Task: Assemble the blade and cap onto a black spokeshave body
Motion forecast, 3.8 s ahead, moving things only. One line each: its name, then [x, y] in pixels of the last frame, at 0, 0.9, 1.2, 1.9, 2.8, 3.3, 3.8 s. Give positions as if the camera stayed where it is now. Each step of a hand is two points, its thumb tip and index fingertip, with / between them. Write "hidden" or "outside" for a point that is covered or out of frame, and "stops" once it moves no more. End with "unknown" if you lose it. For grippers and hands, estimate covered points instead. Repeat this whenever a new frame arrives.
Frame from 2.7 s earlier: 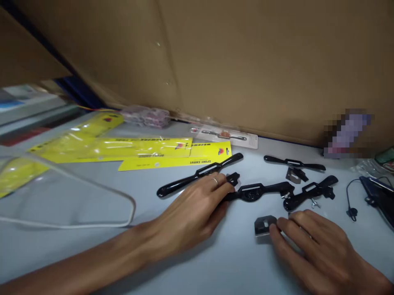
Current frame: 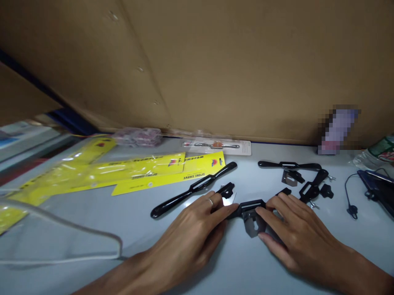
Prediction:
slotted steel blade: [253, 224] [256, 224] [256, 224] [253, 225] [251, 218] [253, 214] [254, 213]
left hand: [221, 220]/[242, 209] [222, 220]/[241, 210] [222, 220]/[242, 210] [223, 223]/[242, 216] [221, 221]/[246, 204] [220, 221]/[246, 202] [221, 219]/[245, 199]

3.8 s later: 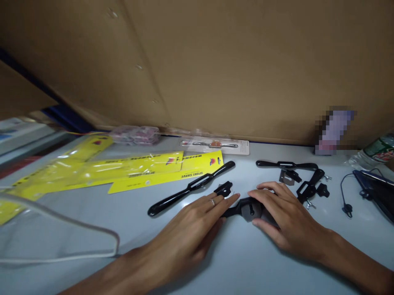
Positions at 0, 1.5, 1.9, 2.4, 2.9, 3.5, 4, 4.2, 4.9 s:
black spokeshave cap: [293, 175] [293, 175] [293, 175] [293, 175] [293, 175] [290, 174] [265, 205] [266, 203] [250, 221]
left hand: [219, 218]/[243, 198] [209, 223]/[245, 211] unknown
right hand: [256, 216]/[249, 197] [317, 165]/[305, 169] [308, 199]/[308, 212] [344, 170]/[337, 175] [297, 178]/[297, 177] [293, 179]/[292, 173] [273, 204]/[267, 197] [274, 202]/[266, 198] [256, 224]/[243, 219]

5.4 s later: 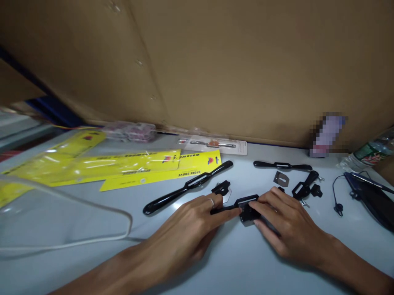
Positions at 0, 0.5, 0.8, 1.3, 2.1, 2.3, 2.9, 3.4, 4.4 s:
black spokeshave cap: [249, 214] [248, 212] [248, 214] [247, 213] [247, 215] [248, 214] [250, 212] [264, 198] [252, 217]
left hand: [213, 219]/[244, 212] [214, 222]/[244, 213] [211, 228]/[244, 213] [210, 230]/[244, 211] [207, 229]/[245, 210] [203, 231]/[244, 211] [209, 224]/[244, 211] [207, 227]/[244, 210] [204, 230]/[245, 211]
right hand: [259, 217]/[249, 209] [262, 218]/[249, 216] [265, 218]/[249, 215] [267, 217]/[249, 214] [267, 217]/[249, 214] [263, 219]/[249, 216] [260, 224]/[253, 221] [268, 202]/[264, 187] [257, 206]/[261, 215]

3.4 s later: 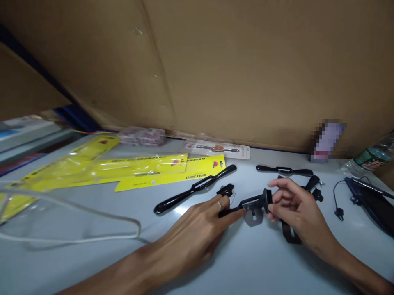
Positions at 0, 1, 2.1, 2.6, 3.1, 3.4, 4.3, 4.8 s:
black spokeshave cap: [267, 200] [255, 219] [254, 221] [276, 201] hidden hidden hidden hidden
left hand: [212, 228]/[247, 212] [210, 231]/[248, 213] [208, 233]/[246, 213] [208, 230]/[247, 214] [216, 223]/[247, 215] [215, 223]/[247, 213] [222, 217]/[242, 203] [221, 220]/[247, 209]
right hand: [270, 204]/[266, 190] [259, 208]/[263, 217] [262, 224]/[265, 222] [274, 203]/[277, 211] [268, 218]/[267, 223] [257, 225]/[252, 210] [261, 217]/[259, 218] [261, 223]/[255, 224]

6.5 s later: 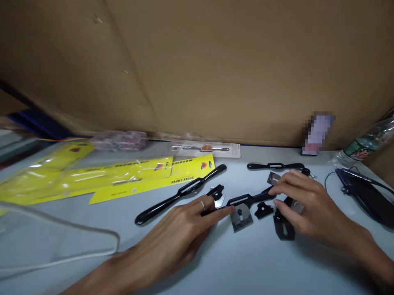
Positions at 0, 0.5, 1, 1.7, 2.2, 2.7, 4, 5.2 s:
black spokeshave cap: [263, 211] [263, 211] [261, 205] [264, 214] [262, 215] [262, 215] [262, 215] [249, 216]
left hand: [207, 219]/[238, 208] [207, 219]/[239, 211] [206, 221]/[240, 210] [210, 219]/[235, 207] [208, 222]/[237, 219] [204, 224]/[239, 215] [202, 230]/[240, 214] [203, 229]/[240, 214]
right hand: [274, 200]/[266, 200] [266, 212]/[268, 210] [266, 203]/[269, 209] [272, 208]/[268, 210] [253, 231]/[249, 214] [250, 222]/[244, 211] [279, 192]/[272, 196] [255, 209]/[250, 211]

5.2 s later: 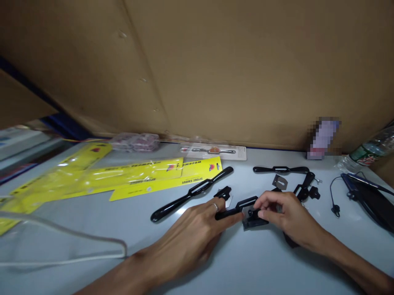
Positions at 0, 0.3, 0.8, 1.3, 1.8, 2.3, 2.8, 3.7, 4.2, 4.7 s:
black spokeshave cap: [256, 218] [250, 218] [249, 217] [249, 214] [250, 214] [251, 213] [250, 212] [256, 213] stops
left hand: [211, 228]/[246, 216] [211, 228]/[246, 214] [210, 230]/[246, 216] [210, 226]/[246, 207] [205, 228]/[246, 210] [204, 230]/[246, 214] [203, 229]/[245, 206] unknown
right hand: [261, 211]/[257, 213] [253, 209]/[250, 216] [255, 220]/[248, 218] [257, 217]/[248, 213] [259, 216]/[248, 215] [260, 216]/[247, 208] [257, 214]/[248, 211] [259, 205]/[265, 211] [337, 156]/[348, 180] [338, 161]/[328, 160]

